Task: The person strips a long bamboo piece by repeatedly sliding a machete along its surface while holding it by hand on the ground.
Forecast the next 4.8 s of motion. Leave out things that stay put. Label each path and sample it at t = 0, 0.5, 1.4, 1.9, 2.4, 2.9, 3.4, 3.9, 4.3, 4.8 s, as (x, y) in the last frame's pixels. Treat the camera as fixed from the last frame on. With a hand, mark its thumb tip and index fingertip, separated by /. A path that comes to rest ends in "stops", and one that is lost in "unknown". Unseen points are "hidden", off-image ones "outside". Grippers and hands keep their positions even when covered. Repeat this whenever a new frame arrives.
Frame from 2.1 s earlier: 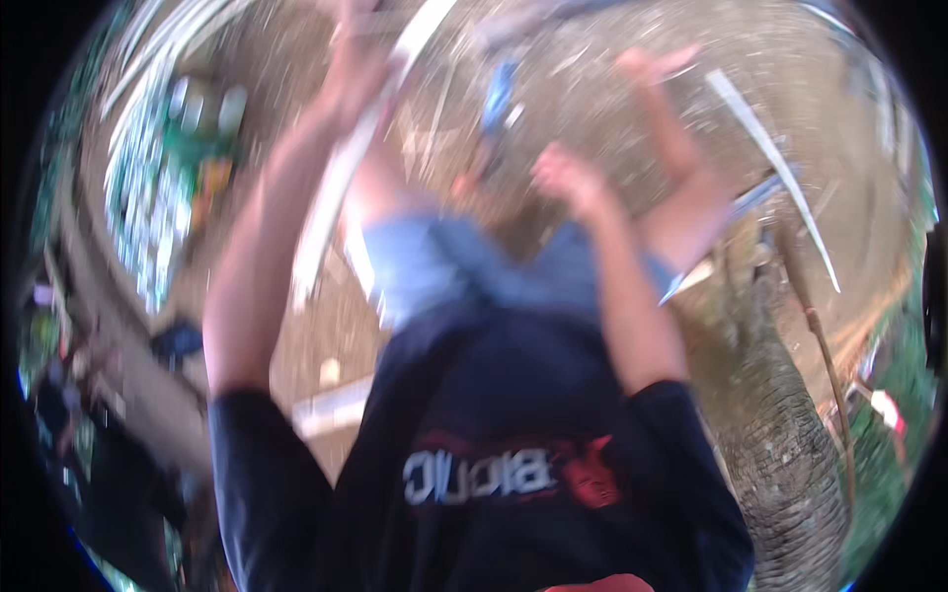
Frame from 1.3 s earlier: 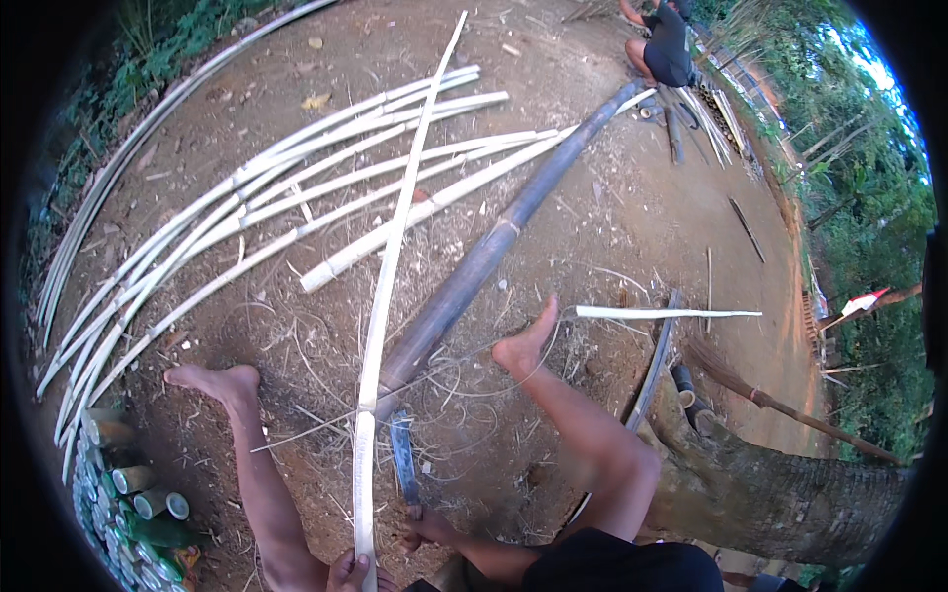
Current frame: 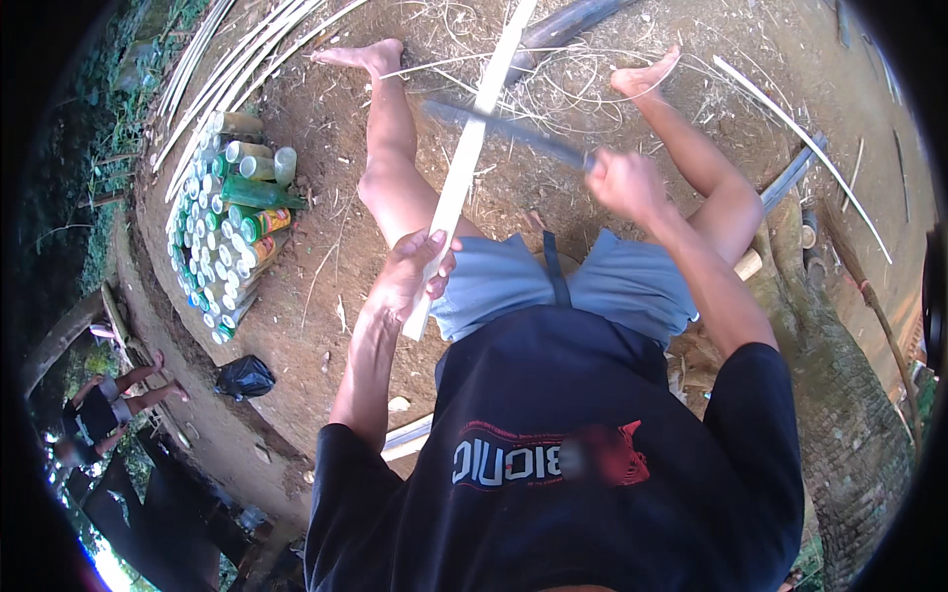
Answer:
long bamboo strip: (477, 133) (483, 113) (484, 88) (484, 86) (501, 81) (495, 67) (493, 77) (471, 82) (479, 98) (480, 96)
machete: (526, 138) (570, 64) (516, 102) (519, 160) (554, 43) (519, 141) (565, 2) (515, 127) (526, 77) (541, 53)
left hand: (442, 232)/(455, 247) (435, 254)/(446, 275) (435, 258)/(450, 272) (445, 252)/(456, 262) (451, 274)/(460, 290) (442, 290)/(453, 305) (424, 334)/(432, 352) (433, 279)/(430, 290) (443, 293)/(438, 304) (450, 291)/(444, 306)
right hand: (598, 170)/(603, 172) (617, 120)/(620, 121) (589, 138)/(596, 140) (593, 182)/(603, 184) (605, 108)/(613, 112) (596, 137)/(604, 137) (612, 52)/(611, 60) (592, 154)/(593, 151) (600, 123)/(604, 125) (601, 137)/(607, 141)

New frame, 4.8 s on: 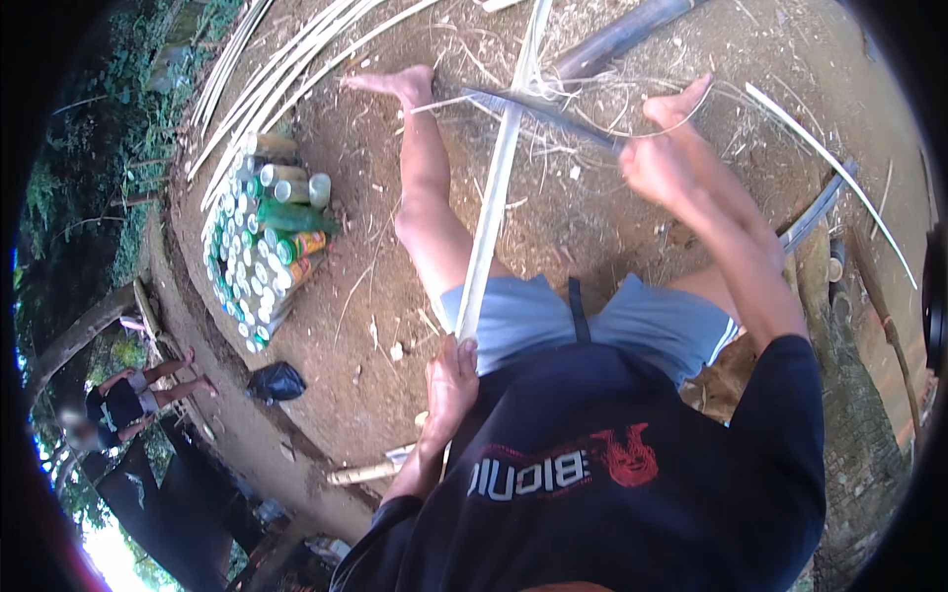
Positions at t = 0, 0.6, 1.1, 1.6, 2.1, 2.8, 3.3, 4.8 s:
long bamboo strip: (504, 151) (510, 165) (518, 161) (519, 168) (523, 185) (522, 204) (518, 183) (520, 162)
machete: (560, 121) (565, 126) (564, 158) (537, 275) (599, 118) (548, 261) (540, 273) (575, 166)
left hand: (474, 344)/(469, 355) (472, 352)/(473, 364) (473, 363)/(478, 376) (471, 365)/(480, 381) (472, 372)/(484, 386) (494, 285)/(503, 291) (486, 272)/(498, 283) (471, 310)/(485, 325)
right hand: (623, 192)/(629, 195) (625, 177)/(633, 185) (631, 179)/(637, 181) (620, 242)/(628, 238) (642, 166)/(646, 170) (619, 265)/(624, 261) (627, 255)/(630, 256) (641, 209)/(644, 210)

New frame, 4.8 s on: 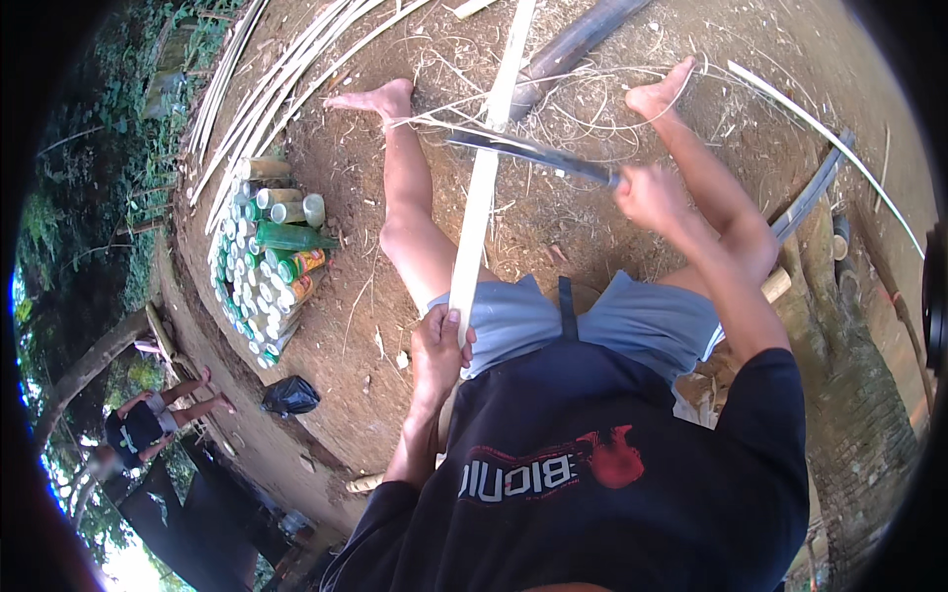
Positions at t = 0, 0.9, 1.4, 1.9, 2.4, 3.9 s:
long bamboo strip: (487, 160) (494, 166) (497, 176) (499, 174) (506, 168) (497, 118)
machete: (548, 157) (560, 135) (581, 58) (569, 85) (554, 215) (550, 134)
left hand: (450, 311)/(466, 324) (444, 362)/(454, 373) (434, 389)/(442, 400) (471, 265)/(468, 260) (476, 264)/(485, 280) (437, 312)/(451, 319)
right hand: (620, 194)/(624, 195) (626, 169)/(631, 178) (634, 90)/(638, 93) (611, 121)/(621, 133) (621, 214)/(624, 212) (622, 113)/(625, 114)

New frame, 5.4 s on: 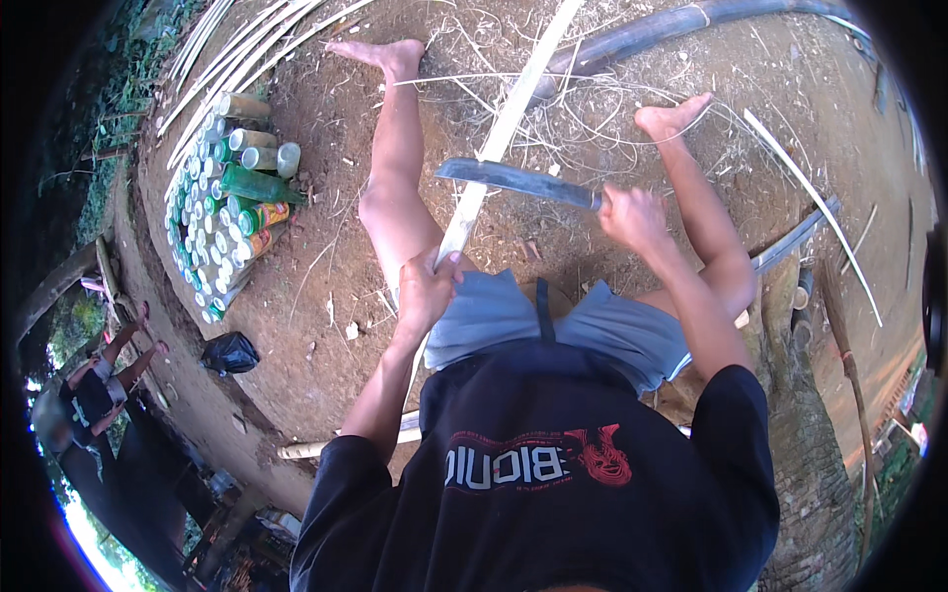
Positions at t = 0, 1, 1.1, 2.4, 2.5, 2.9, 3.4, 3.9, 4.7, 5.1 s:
long bamboo strip: (495, 148) (508, 142) (508, 139) (523, 121) (501, 117) (472, 145) (466, 208) (496, 174) (469, 196) (477, 213)
machete: (536, 184) (537, 188) (548, 154) (685, 32) (646, 29) (615, 138) (550, 173) (579, 178) (552, 187) (512, 224)
left hand: (453, 255)/(454, 273) (446, 289)/(446, 304) (447, 293)/(447, 309) (399, 354)/(396, 373) (393, 356)/(392, 377) (426, 265)/(422, 264) (409, 306)/(385, 287) (385, 389)/(388, 404) (394, 374)/(395, 402) (412, 373)/(403, 397)
right hand: (597, 217)/(604, 211) (623, 171)/(628, 174) (628, 167)/(632, 170) (673, 77)/(677, 78) (675, 78)/(680, 81) (606, 194)/(617, 203) (564, 246)/(582, 256) (568, 244)/(581, 253) (571, 255)/(589, 259) (576, 271)/(584, 266)

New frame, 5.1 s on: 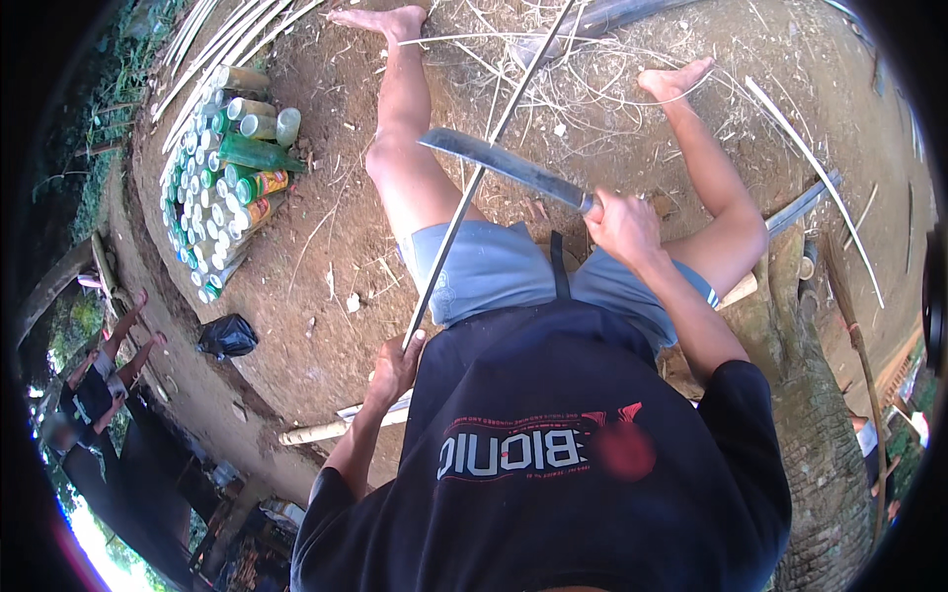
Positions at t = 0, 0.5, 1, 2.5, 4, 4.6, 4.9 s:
long bamboo strip: (484, 163) (483, 151) (499, 142) (481, 131) (519, 106) (505, 111) (492, 96)
machete: (521, 172) (525, 199) (550, 137) (613, 102) (597, 46) (663, 12) (600, 85)
left hand: (419, 331)/(410, 359) (414, 333)/(405, 361) (411, 351)/(411, 371) (417, 262)/(392, 248) (427, 278)/(429, 304) (394, 314)/(396, 341) (408, 284)/(410, 307)
right hand: (590, 218)/(597, 213) (604, 202)/(614, 199) (628, 141)/(636, 142) (613, 165)/(619, 171) (636, 100)/(640, 98) (665, 60)/(672, 60) (624, 132)/(634, 137)

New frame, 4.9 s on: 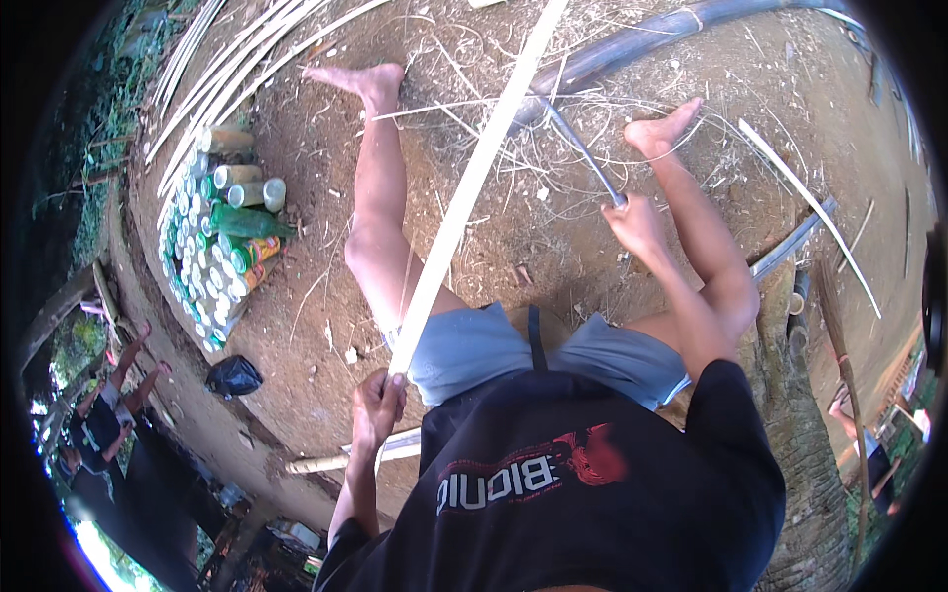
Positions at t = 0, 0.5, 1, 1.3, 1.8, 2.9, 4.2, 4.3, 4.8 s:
long bamboo strip: (472, 181) (473, 231) (491, 226) (496, 202) (499, 194) (547, 109) (462, 210) (467, 206) (479, 199)
machete: (585, 155) (483, 322) (585, 156) (578, 141) (611, 113) (609, 156) (560, 196) (552, 201) (506, 276)
left hand: (399, 375)/(401, 393) (430, 354)/(435, 367) (423, 387)/(425, 405) (418, 397)/(418, 418) (408, 417)/(407, 437) (420, 397)/(416, 409) (424, 331)/(419, 341) (431, 325)/(432, 332) (436, 329)/(437, 336)
right hand: (608, 208)/(618, 211) (554, 327)/(562, 318) (611, 223)/(614, 210) (616, 200)/(616, 191) (637, 168)/(634, 160) (570, 225)/(582, 239) (566, 266)/(585, 274) (564, 271)/(583, 278) (573, 296)/(576, 283)

